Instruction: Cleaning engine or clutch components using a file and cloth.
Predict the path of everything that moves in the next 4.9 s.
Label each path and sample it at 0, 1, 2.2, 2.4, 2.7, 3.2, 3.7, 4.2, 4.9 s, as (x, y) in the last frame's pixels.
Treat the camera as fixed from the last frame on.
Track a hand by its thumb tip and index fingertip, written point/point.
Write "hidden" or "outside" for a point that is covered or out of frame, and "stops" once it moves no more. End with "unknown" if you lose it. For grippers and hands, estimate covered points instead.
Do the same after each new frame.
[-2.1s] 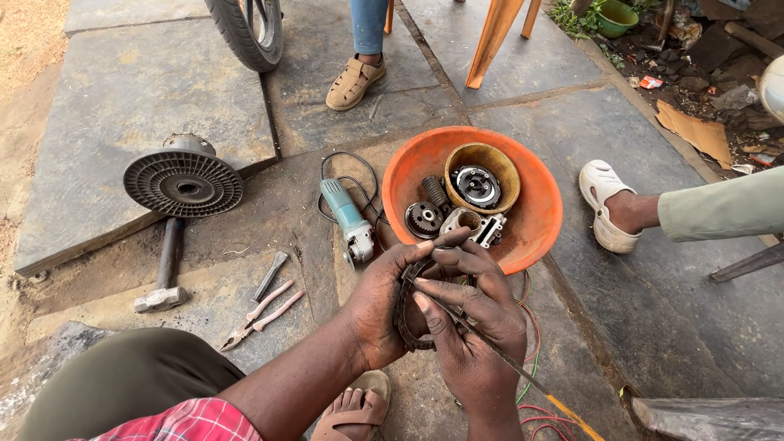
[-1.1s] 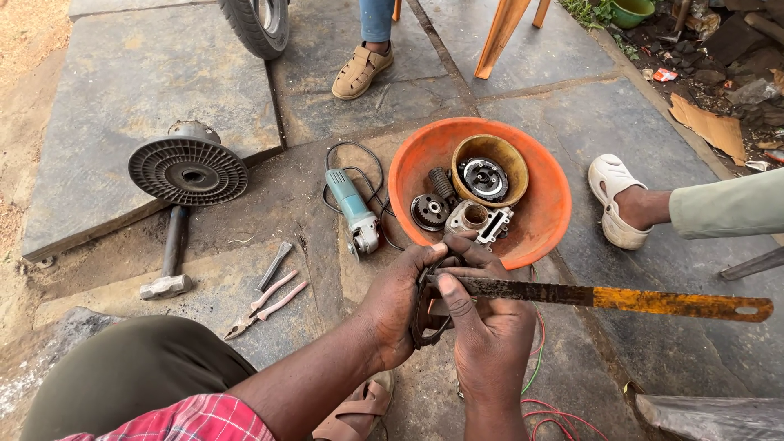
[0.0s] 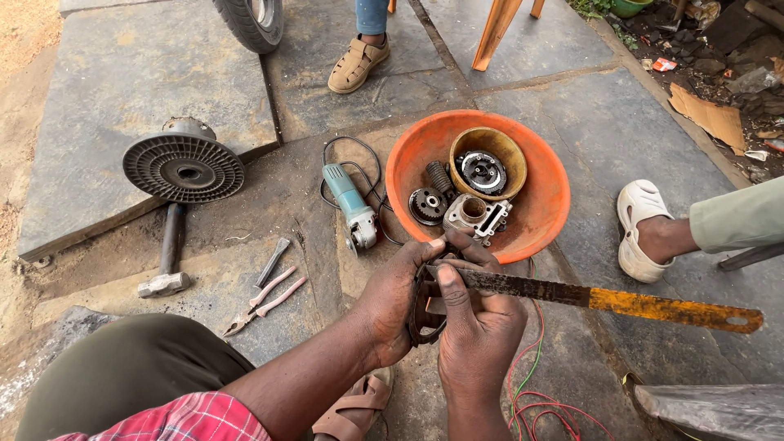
black clutch plate ring: (425, 301) (416, 272) (410, 281) (410, 279) (413, 277) (411, 266) (423, 264) (429, 244) (432, 247)
orange and black hacksaw blade: (590, 298) hidden (563, 335) (566, 336) (563, 277) (535, 244) (559, 260) (587, 250) (562, 296)
left hand: (431, 242)/(456, 270) (416, 204)/(471, 219) (406, 213)/(457, 230) (410, 212)/(462, 230) (409, 217)/(457, 227) (394, 213)/(440, 213) (396, 212)/(447, 208) (380, 189)/(461, 205) (401, 194)/(477, 202)
right hand: (443, 270)/(445, 257) (399, 294)/(406, 279) (396, 288)/(401, 276) (402, 280)/(407, 269) (408, 273)/(411, 262) (406, 278)/(405, 253) (421, 279)/(417, 278) (443, 280)/(438, 265) (409, 290)/(423, 277)

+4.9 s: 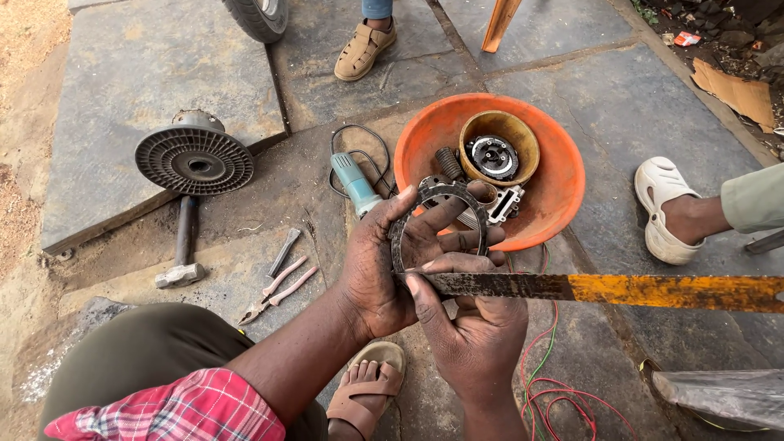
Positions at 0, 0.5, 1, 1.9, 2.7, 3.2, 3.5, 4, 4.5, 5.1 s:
black clutch plate ring: (439, 238) (437, 242) (436, 236) (431, 227) (426, 225) (425, 221) (426, 230) (426, 228) (431, 243) (454, 264)
orange and black hacksaw blade: (576, 288) (577, 287) (604, 309) (588, 294) (611, 283) (603, 275) (610, 329) (502, 355) (535, 344) (560, 349)
left hand: (406, 184)/(486, 190) (409, 188)/(481, 196) (398, 170)/(486, 186) (395, 175)/(475, 176) (394, 184)/(462, 179) (395, 183)/(457, 175) (394, 181)/(463, 183) (392, 186)/(462, 184) (398, 201)/(468, 199) (437, 240)/(490, 226)
right hand: (416, 282)/(430, 269) (420, 283)/(433, 269) (440, 292)/(451, 277) (430, 293)/(438, 280) (463, 274)/(469, 261) (461, 269)/(468, 264) (491, 257)/(501, 241) (477, 257)/(485, 252) (478, 259)/(487, 257) (495, 252)/(505, 255)

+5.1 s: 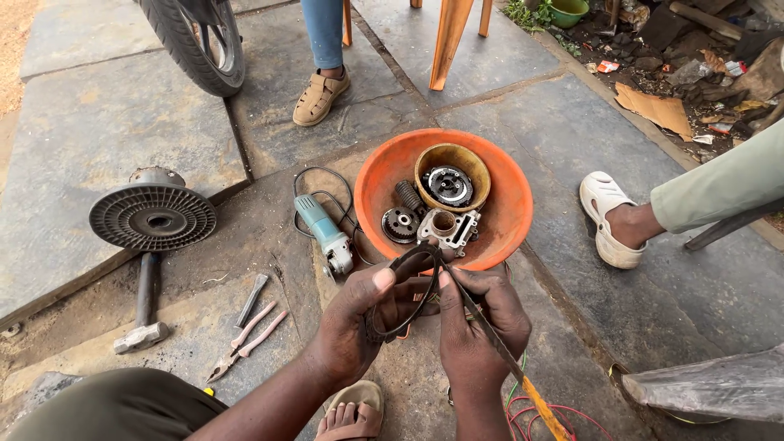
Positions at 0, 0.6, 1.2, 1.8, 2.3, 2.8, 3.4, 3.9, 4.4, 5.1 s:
black clutch plate ring: (404, 292) (405, 295) (402, 291) (406, 296) (391, 300) (415, 307) (436, 246) (419, 215) (415, 209) (418, 203)
orange and black hacksaw blade: (510, 361) (511, 353) (510, 359) (517, 353) (519, 352) (538, 336) (501, 276) (458, 322) (474, 317) (496, 312)
left hand: (382, 271)/(436, 253) (378, 274)/(429, 256) (371, 269)/(427, 251) (379, 278)/(435, 259) (362, 275)/(425, 247) (391, 273)/(439, 262) (411, 205)/(460, 215) (397, 166)/(462, 177) (376, 171)/(444, 164) (376, 171)/(444, 170)
right hand: (443, 276)/(452, 278) (448, 274)/(458, 276) (445, 271)/(453, 272) (452, 274)/(461, 277) (442, 279)/(451, 281) (454, 275)/(458, 280) (436, 216)/(443, 216) (416, 289)/(421, 278) (440, 270)/(447, 269) (432, 262)/(442, 264)

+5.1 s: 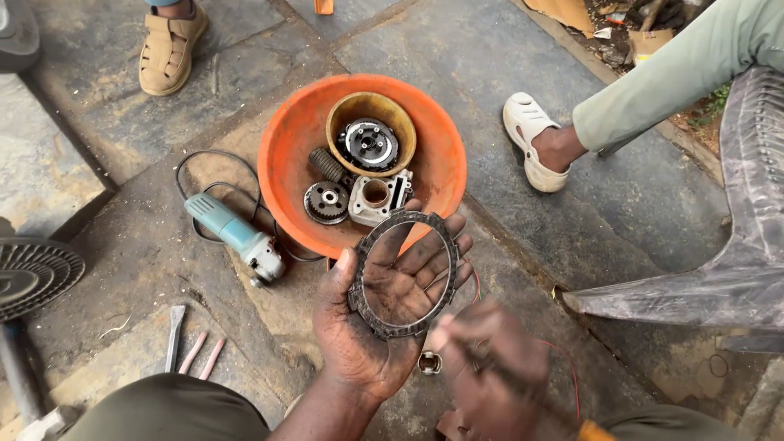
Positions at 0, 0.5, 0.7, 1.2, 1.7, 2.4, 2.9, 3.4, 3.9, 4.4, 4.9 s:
black clutch plate ring: (404, 273) (410, 298) (443, 307) (446, 321) (436, 308) (434, 312) (443, 303) (440, 302) (446, 301) (444, 302) (438, 310)
orange and black hacksaw blade: (539, 398) (586, 396) (602, 378) (592, 381) (564, 361) (532, 337) (491, 333) (535, 335) (563, 333) (545, 326) (500, 348)
left hand: (338, 250)/(419, 206) (340, 267)/(431, 230) (403, 291)/(462, 247) (409, 294)/(465, 269) (375, 258)/(452, 284) (416, 251)/(461, 265) (414, 271)/(454, 255) (388, 267)/(450, 238) (398, 282)/(459, 235) (401, 283)/(456, 250) (392, 277)/(464, 253)
right hand: (436, 335)/(451, 338) (487, 306)/(497, 303) (481, 285)/(485, 278) (459, 303)/(472, 302) (407, 350)/(413, 342) (444, 294)/(451, 288) (454, 285)/(461, 280) (453, 281)/(464, 277) (470, 267)/(474, 260) (455, 285)/(460, 274) (431, 306)/(437, 298)

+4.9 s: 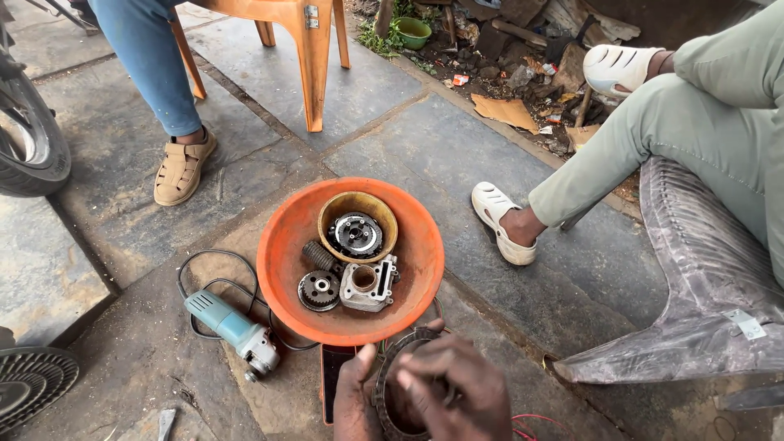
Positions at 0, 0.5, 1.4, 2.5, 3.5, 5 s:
black clutch plate ring: (408, 380) (402, 374) (390, 363) (386, 361) (422, 337) (402, 373)
orange and black hacksaw blade: (465, 413) (425, 438) outside (525, 403) (575, 387) (442, 410)
left hand: (364, 350)/(430, 324) (338, 324)/(433, 321) (332, 312)/(412, 309) (334, 321)/(404, 302) (370, 333)/(398, 306) (365, 342)/(411, 313)
right hand: (401, 376)/(405, 367) (391, 427)/(391, 414) (388, 430)/(384, 416) (434, 347)/(437, 340) (463, 326)/(462, 307) (409, 370)/(407, 354)

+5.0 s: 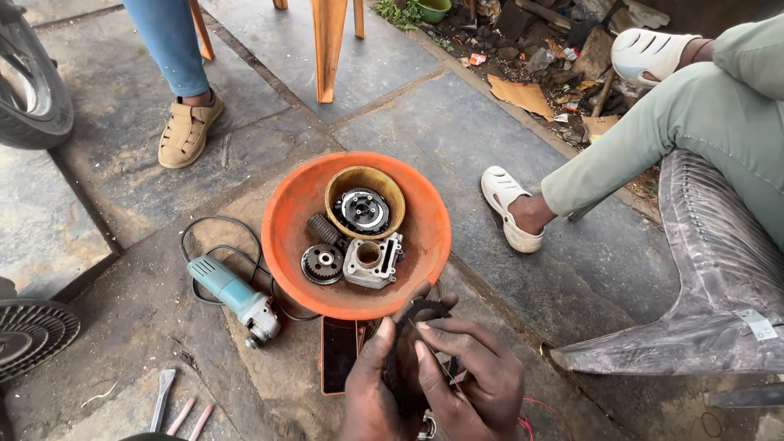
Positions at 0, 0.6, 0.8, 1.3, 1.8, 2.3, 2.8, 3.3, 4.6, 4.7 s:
black clutch plate ring: (414, 353) (417, 352) (417, 352) (419, 360) (424, 367) (425, 371) (425, 372) (382, 325) (401, 313) (400, 319)
orange and black hacksaw blade: (456, 392) (438, 388) (439, 388) (434, 400) (508, 393) (527, 404) (572, 383) (536, 370) (506, 309) (509, 351)
left hand: (378, 320)/(425, 292) (386, 331)/(428, 292) (386, 334)/(428, 292) (378, 337)/(427, 296) (393, 338)/(443, 300) (391, 321)/(447, 305) (375, 308)/(447, 309) (335, 288)/(397, 270) (358, 294)/(420, 250) (349, 286)/(415, 248)
right hand: (422, 350)/(422, 333) (413, 355)/(422, 341) (413, 357)/(420, 345) (408, 362)/(416, 347) (449, 338)/(449, 328) (434, 342)/(437, 341) (446, 334)/(450, 315) (512, 311)/(518, 278) (485, 317)/(494, 284) (495, 318)/(505, 290)

